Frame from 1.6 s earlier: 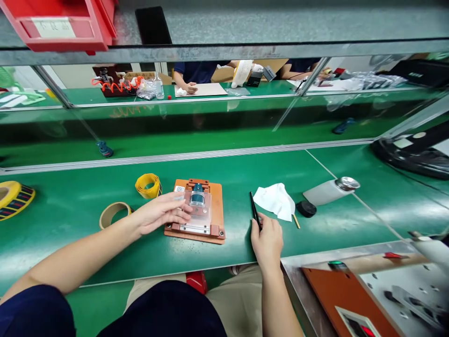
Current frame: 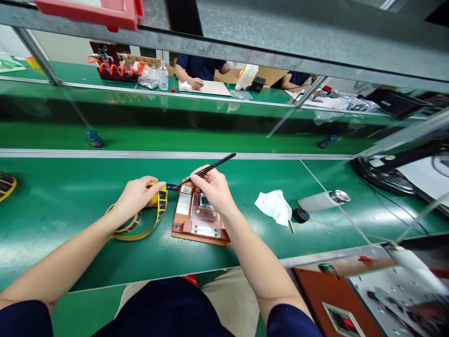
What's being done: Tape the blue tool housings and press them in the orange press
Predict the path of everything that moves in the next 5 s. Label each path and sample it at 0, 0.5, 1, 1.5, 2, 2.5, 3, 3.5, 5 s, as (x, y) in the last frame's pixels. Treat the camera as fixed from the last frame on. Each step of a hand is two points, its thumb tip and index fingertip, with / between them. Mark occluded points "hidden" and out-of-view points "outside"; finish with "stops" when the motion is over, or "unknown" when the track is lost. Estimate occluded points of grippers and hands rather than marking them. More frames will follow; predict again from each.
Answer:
blue tool housing: (205, 199) (205, 199) (205, 199) (205, 199) (205, 199) (205, 199) (205, 199) (205, 199) (227, 200)
black tweezers: (207, 169) (239, 181) (237, 179) (237, 179) (235, 180) (262, 179) (246, 203) (249, 213) (249, 213)
yellow label strip roll: (144, 215) (142, 214) (135, 207) stops
clear hinged fixture lid: (206, 214) (206, 214) (206, 214) (206, 214) (206, 214) (206, 214) (202, 264) stops
small dark logo label: (172, 187) (206, 200) (206, 202) (206, 202) (205, 202) (205, 202) (205, 202) (205, 202) hidden
left hand: (164, 183)/(159, 184) (175, 186)/(167, 176) (202, 240)/(211, 226) (201, 239)/(211, 226) (205, 234)/(212, 211) (212, 232)/(214, 199) (197, 277)/(213, 286) (194, 276)/(214, 278) (244, 196)/(240, 185)
right hand: (191, 175)/(193, 176) (227, 184)/(227, 186) (225, 183)/(225, 185) (224, 185)/(224, 186) (224, 184)/(224, 186) (249, 178)/(246, 178) (245, 211)/(245, 203) (215, 211)/(205, 205) (236, 211)/(230, 213)

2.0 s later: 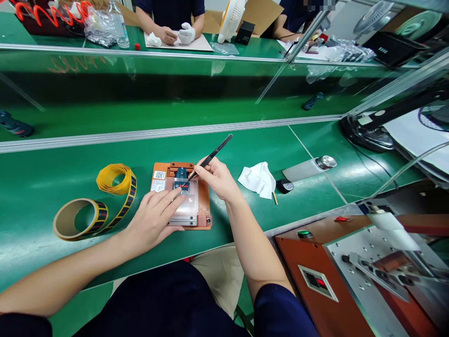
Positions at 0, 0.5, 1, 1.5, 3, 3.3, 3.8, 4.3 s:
blue tool housing: (181, 179) (181, 179) (181, 179) (181, 179) (200, 184) (197, 188) (187, 192) (193, 187)
black tweezers: (208, 160) (239, 154) (227, 182) (230, 191) stops
clear hinged fixture lid: (183, 200) (183, 200) (180, 253) (181, 247) (173, 258) stops
small dark logo label: (182, 186) (182, 186) (182, 186) (182, 186) hidden (199, 199) stops
left hand: (181, 224)/(184, 198) (187, 220)/(186, 184) (171, 270)/(188, 278) (171, 267)/(191, 266) (203, 187)/(206, 169) (201, 183)/(203, 167) (197, 177)/(190, 185) (197, 171)/(194, 178)
right hand: (195, 167)/(197, 167) (225, 155)/(223, 155) (226, 190)/(227, 181) (190, 196)/(180, 191) (202, 202)/(200, 201) (212, 192)/(196, 200) (193, 206)/(185, 210) (185, 219)/(192, 188)

